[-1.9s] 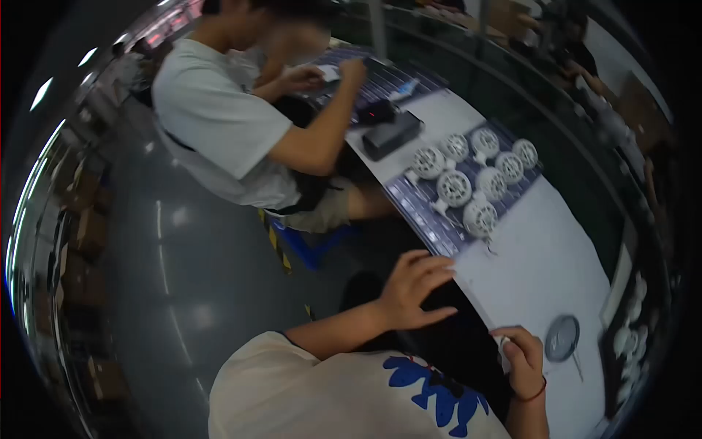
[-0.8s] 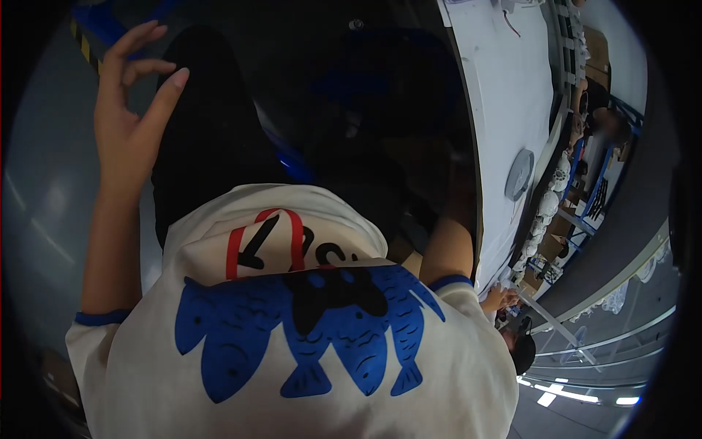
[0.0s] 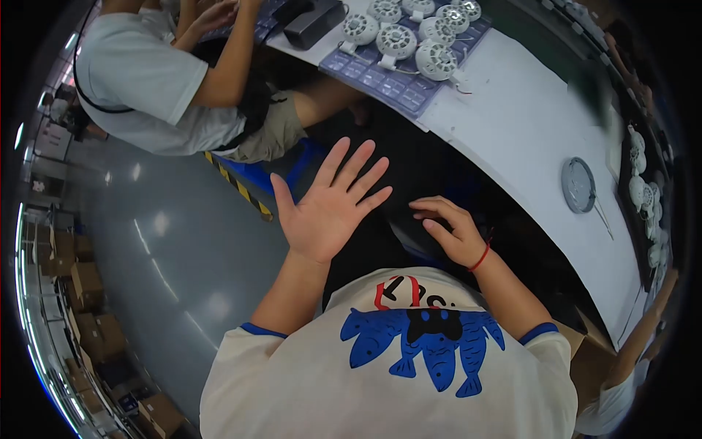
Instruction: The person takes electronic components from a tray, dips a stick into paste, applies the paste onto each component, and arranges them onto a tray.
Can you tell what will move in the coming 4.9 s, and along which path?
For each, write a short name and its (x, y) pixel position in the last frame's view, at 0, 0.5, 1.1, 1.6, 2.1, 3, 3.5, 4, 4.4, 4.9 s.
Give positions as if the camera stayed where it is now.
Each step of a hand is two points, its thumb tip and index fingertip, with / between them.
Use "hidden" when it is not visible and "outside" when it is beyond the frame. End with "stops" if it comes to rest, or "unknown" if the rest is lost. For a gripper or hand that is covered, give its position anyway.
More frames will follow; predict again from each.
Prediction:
white round fan housing: hidden (666, 228) (649, 184) (670, 219) (599, 257) (599, 95) (605, 113) (603, 112) (606, 116) (613, 145)
wooden-handled paste brush: (602, 217) (602, 217) (602, 217) (602, 217) (605, 219) (612, 221) (607, 220) (604, 221) (612, 214) (630, 192)
left hand: (269, 172)/(347, 139) (438, 197)/(441, 202) (449, 239)/(446, 234) (487, 207)/(484, 202) (605, 238)/(599, 223) (588, 74)/(589, 85) (602, 107)/(593, 98) (603, 103)/(588, 99) (603, 131)/(592, 113) (610, 170)/(603, 139)
right hand: (425, 226)/(413, 208) (554, 259)/(562, 238) (633, 194)/(653, 184) unknown

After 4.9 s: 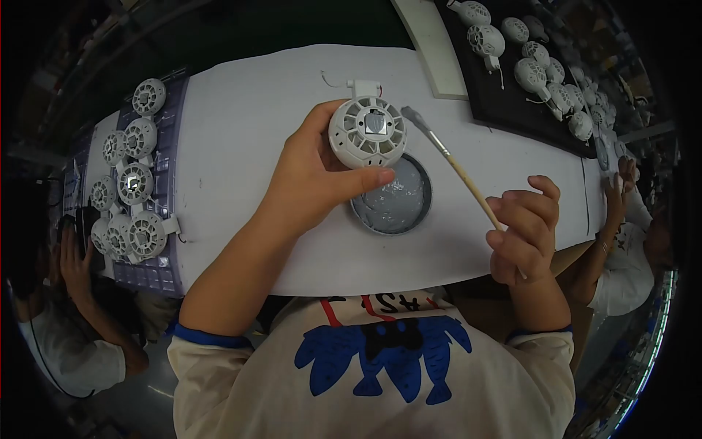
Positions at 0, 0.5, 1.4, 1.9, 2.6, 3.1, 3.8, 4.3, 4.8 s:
white round fan housing: (367, 133) (373, 136) (90, 74) (117, 112) stops
white round fan housing: hidden (532, 89) (532, 89) (532, 89) (513, 112) (319, 112) (293, 83) (305, 94) (352, 128)
wooden-handled paste brush: (463, 178) (455, 193) (547, 113) (595, 106) (575, 41) (521, 153) (436, 246) (448, 214) (427, 168)
left hand: (393, 174)/(364, 108) (397, 181)/(369, 112) (109, 75)/(95, 73) (122, 122)/(115, 117) (320, 227)/(303, 115) (273, 104)/(329, 94) (271, 74)/(301, 64) (332, 109)/(324, 82) (379, 169)/(359, 112)
right hand: (492, 237)/(488, 233) (495, 243)/(481, 231) (568, 216)/(559, 191) (570, 170)/(586, 139) (497, 135)/(564, 99) (528, 266)/(522, 229) (469, 259)/(452, 257) (500, 215)/(474, 217) (465, 227)/(454, 223)

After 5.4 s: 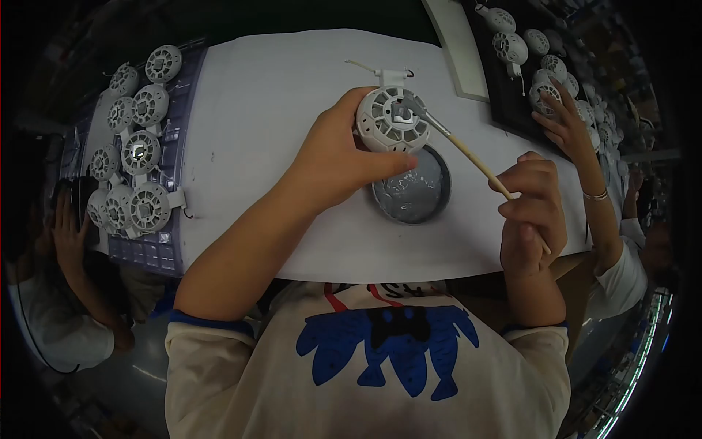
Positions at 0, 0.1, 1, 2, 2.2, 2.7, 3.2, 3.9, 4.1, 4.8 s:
white round fan housing: (393, 120) (396, 122) (174, 20) (144, 53) stops
white round fan housing: (149, 206) (149, 206) (149, 206) (149, 206) (149, 206) (149, 206) (149, 206) (149, 206) (149, 206) (131, 208)
wooden-handled paste brush: (472, 157) (471, 157) (541, 106) (573, 143) (572, 137) (578, 149) (596, 148) (579, 152) (574, 148) (571, 147)
translucent purple plastic tray: hidden hidden hidden hidden hidden hidden hidden (264, 166) (248, 161) (259, 149)
left hand: (415, 166)/(394, 102) (413, 164)/(392, 100) (194, 40)/(185, 11) unknown
right hand: (518, 226)/(497, 213) (516, 227)/(500, 213) (593, 168)/(577, 144) (597, 190)/(586, 167) (596, 186)/(585, 163) (602, 198)/(588, 175) (613, 206)/(607, 178) (602, 204)/(593, 176) (599, 201)/(589, 173) (597, 199)/(587, 171)

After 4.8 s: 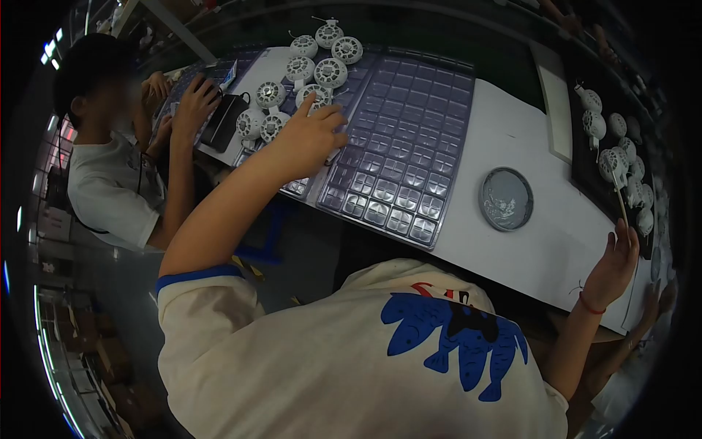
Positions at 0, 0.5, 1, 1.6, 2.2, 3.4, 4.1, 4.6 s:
white round fan housing: (611, 165) (611, 165) (612, 167) (608, 161) (514, 211) (528, 176) (555, 186) (507, 133)
white round fan housing: (295, 129) (286, 123) (282, 123) (309, 138) stops
wooden-handled paste brush: (621, 204) (640, 191) (629, 152) (609, 155) (558, 163) (570, 177) hidden hidden
left hand: (320, 153)/(338, 146) (336, 162)/(337, 153) (354, 181)/(363, 162) (448, 228)/(470, 197) (514, 267)/(529, 164) (276, 124)/(279, 89) (229, 109)/(227, 96) (223, 105)/(229, 91)
right hand: (635, 251)/(631, 227) (646, 243)/(641, 216) (607, 181)/(619, 162) (607, 170)/(614, 148) (504, 249)/(541, 210) (511, 211)/(552, 156) (548, 204)/(575, 164) (502, 153)/(521, 104)

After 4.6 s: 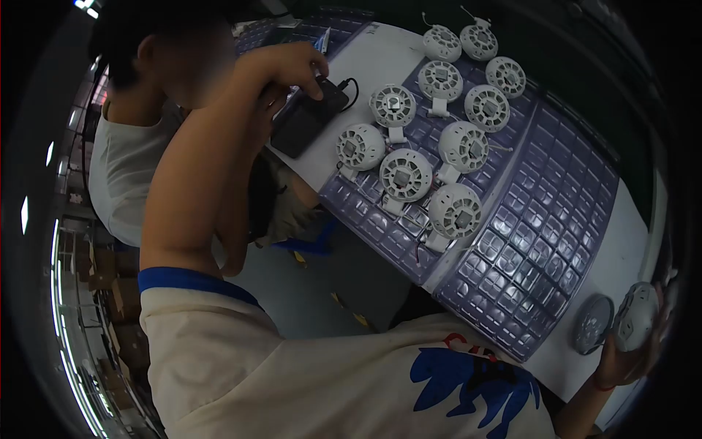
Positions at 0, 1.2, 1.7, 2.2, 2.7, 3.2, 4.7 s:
white round fan housing: (636, 316) (630, 309) (629, 346) (608, 393) (589, 424) (606, 409) (566, 332)
wooden-handled paste brush: hidden (657, 309) hidden hidden hidden hidden (593, 377)
left hand: (313, 98)/(322, 76) (321, 97)/(331, 79) (317, 93)/(324, 78) (309, 92)/(317, 59) (502, 409)/(559, 412) (516, 355)/(490, 301) (569, 367)/(561, 300)
right hand: (622, 320)/(659, 307) (612, 334)/(655, 322) unknown

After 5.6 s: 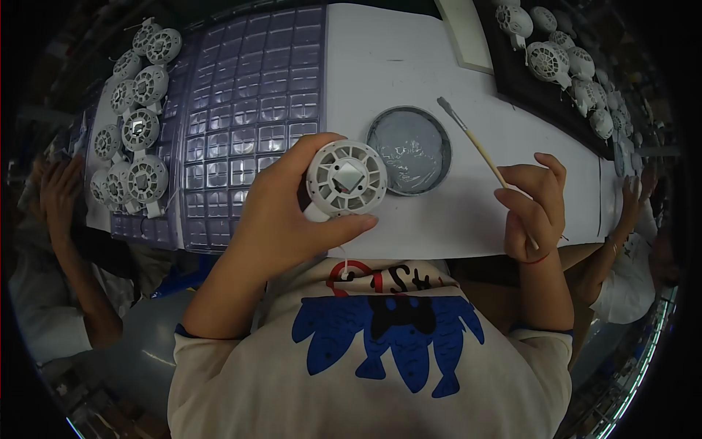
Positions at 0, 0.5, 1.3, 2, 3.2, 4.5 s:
white round fan housing: (347, 179) (375, 174) (395, 187) (302, 143) (212, 9) hidden
wooden-handled paste brush: (483, 154) (446, 217) (475, 225) (534, 151) (568, 22) (582, 38)
left hand: (372, 223)/(348, 145) (400, 219)/(372, 149) (422, 238)/(393, 165) (329, 179)/(287, 123) (225, 9)/(183, 4) unknown
right hand: (508, 208)/(498, 195) (484, 258)/(483, 261) (523, 300)/(512, 289) (596, 189)/(572, 170) (544, 72)/(559, 39) (542, 64)/(562, 46)

